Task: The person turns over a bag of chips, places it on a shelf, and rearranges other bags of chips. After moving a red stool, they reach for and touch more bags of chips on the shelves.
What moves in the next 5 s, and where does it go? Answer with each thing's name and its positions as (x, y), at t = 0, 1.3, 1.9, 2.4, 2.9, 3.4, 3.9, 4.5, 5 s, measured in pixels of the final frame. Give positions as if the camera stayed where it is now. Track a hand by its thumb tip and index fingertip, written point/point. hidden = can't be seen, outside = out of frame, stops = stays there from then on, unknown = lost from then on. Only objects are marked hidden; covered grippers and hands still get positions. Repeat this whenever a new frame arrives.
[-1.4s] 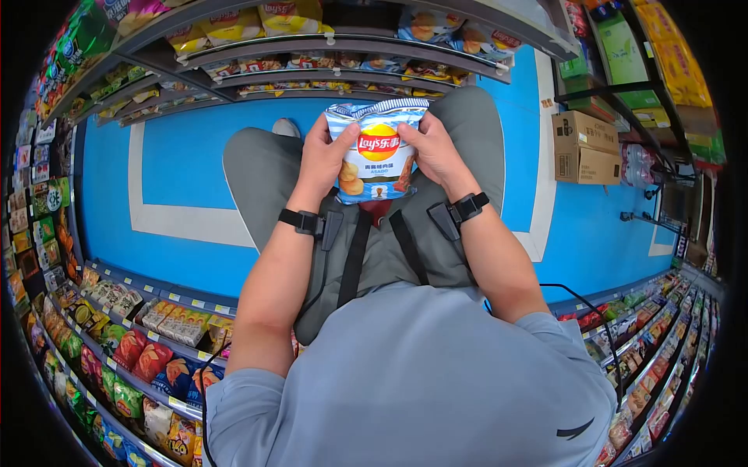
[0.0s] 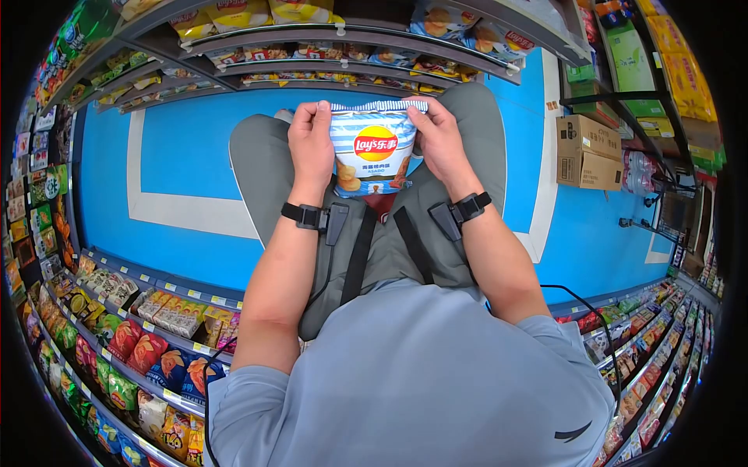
blue and white striped Lay's chip bag: (374, 148) (372, 120) (376, 121) (377, 121) (391, 132) (377, 120) (380, 123) (380, 101) (379, 98)
left hand: (322, 105)/(329, 110) (377, 138)/(363, 111) (352, 113)/(361, 109) (358, 114)/(360, 110) (368, 122)/(376, 122) (344, 104)/(356, 107) (338, 103)/(357, 106) (366, 121)/(354, 107) (382, 141)/(373, 108)
right hand: (409, 108)/(402, 105) (431, 99)/(413, 93) (402, 113)/(388, 111) (404, 111)/(389, 114) (423, 100)/(405, 102) (407, 110)/(393, 110) (387, 132)/(386, 119) (385, 137)/(390, 104) (387, 133)/(396, 104)

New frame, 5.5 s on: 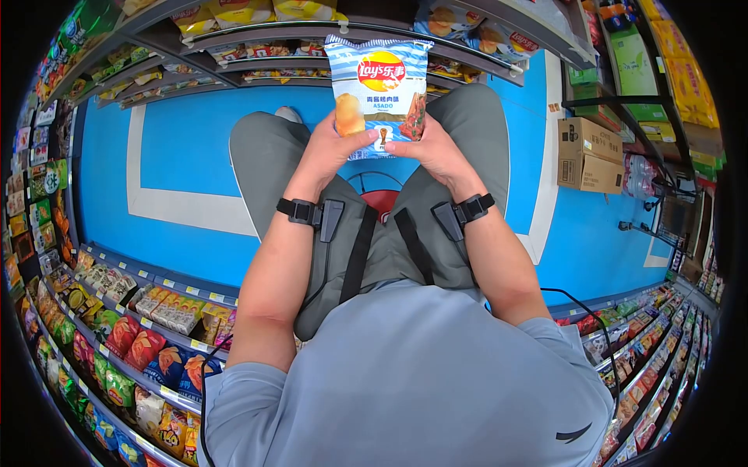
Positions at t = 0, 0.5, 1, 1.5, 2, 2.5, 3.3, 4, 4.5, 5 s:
blue and white striped Lay's chip bag: (379, 96) (380, 94) (379, 94) (359, 81) (367, 85) (365, 83) (370, 81) stops
left hand: (377, 133)/(368, 109) (384, 144)/(376, 112) (382, 142)/(374, 112) (370, 121)/(366, 106) (373, 125)/(373, 113) (363, 115)/(359, 101) (373, 121)/(362, 100) stops
right hand: (386, 147)/(387, 110) (388, 141)/(392, 105) (387, 145)/(389, 106) (405, 122)/(405, 96) (408, 117)/(403, 98) (398, 128)/(392, 104) (392, 130)/(394, 99) (385, 142)/(386, 109) (385, 140)/(389, 108) (386, 138)/(392, 105)

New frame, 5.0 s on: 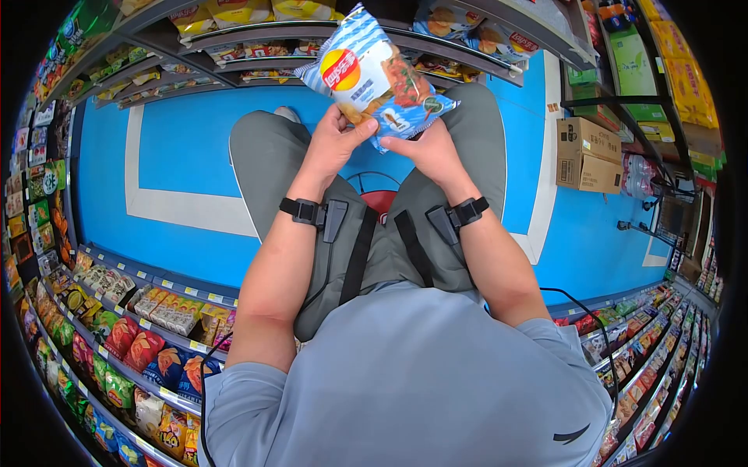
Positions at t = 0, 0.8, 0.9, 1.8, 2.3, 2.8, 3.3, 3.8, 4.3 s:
blue and white striped Lay's chip bag: (372, 81) (357, 102) (353, 102) (369, 105) (373, 110) (380, 116) stops
left hand: (374, 120)/(365, 104) (336, 106)/(360, 99) (336, 105)/(356, 97) (368, 121)/(359, 99) (360, 117)/(365, 110) (370, 124)/(367, 109) (376, 126)/(368, 109) stops
right hand: (385, 140)/(391, 106) (400, 138)/(407, 102) (395, 143)/(402, 102) (396, 126)/(398, 107) (389, 143)/(383, 116) (393, 131)/(391, 112) unknown

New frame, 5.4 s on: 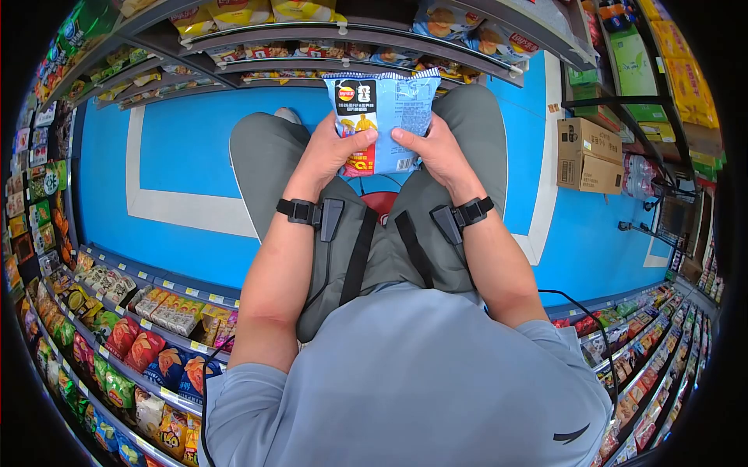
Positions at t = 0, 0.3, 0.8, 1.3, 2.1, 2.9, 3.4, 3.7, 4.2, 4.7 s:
blue and white striped Lay's chip bag: (382, 123) (382, 123) (381, 128) (380, 129) (383, 130) (380, 135) stops

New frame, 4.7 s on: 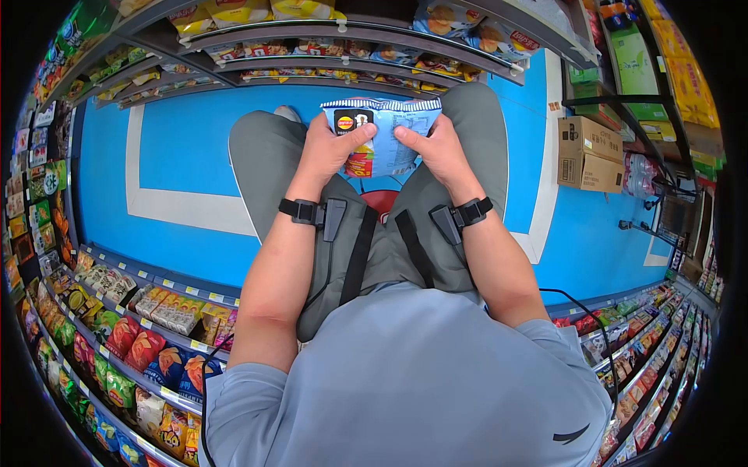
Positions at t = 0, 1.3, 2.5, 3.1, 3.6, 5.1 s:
left hand: (372, 125)/(365, 115) (368, 124)/(367, 112) (366, 116)/(367, 108) (360, 111)/(366, 113) (355, 107)/(363, 112) (360, 110)/(358, 110)
right hand: (396, 129)/(397, 116) (396, 132)/(395, 111) (403, 121)/(402, 110) (406, 120)/(404, 109) (413, 114)/(405, 109) (403, 116)/(404, 113)

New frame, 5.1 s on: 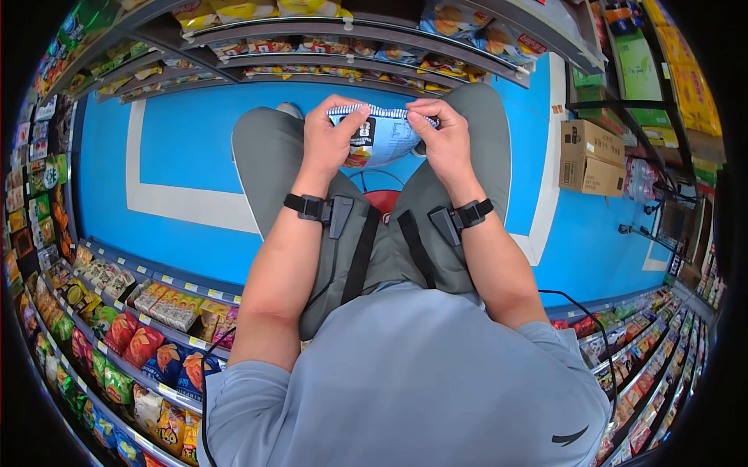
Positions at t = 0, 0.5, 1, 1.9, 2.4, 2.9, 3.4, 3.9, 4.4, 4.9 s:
left hand: (366, 110)/(364, 109) (376, 131)/(368, 121) (374, 128)/(370, 121) (376, 133)/(371, 129) (370, 123)/(365, 123) (354, 109)/(350, 109) (353, 106)/(348, 102) (357, 108)/(355, 110) (334, 93)/(344, 108) (326, 91)/(339, 103)
right hand: (409, 116)/(410, 113) (406, 124)/(409, 122) (399, 128)/(403, 126) (393, 140)/(400, 136) (395, 133)/(402, 132) (403, 118)/(410, 121) (408, 116)/(413, 122) (425, 105)/(434, 111) (414, 110)/(422, 114) (401, 121)/(413, 109)

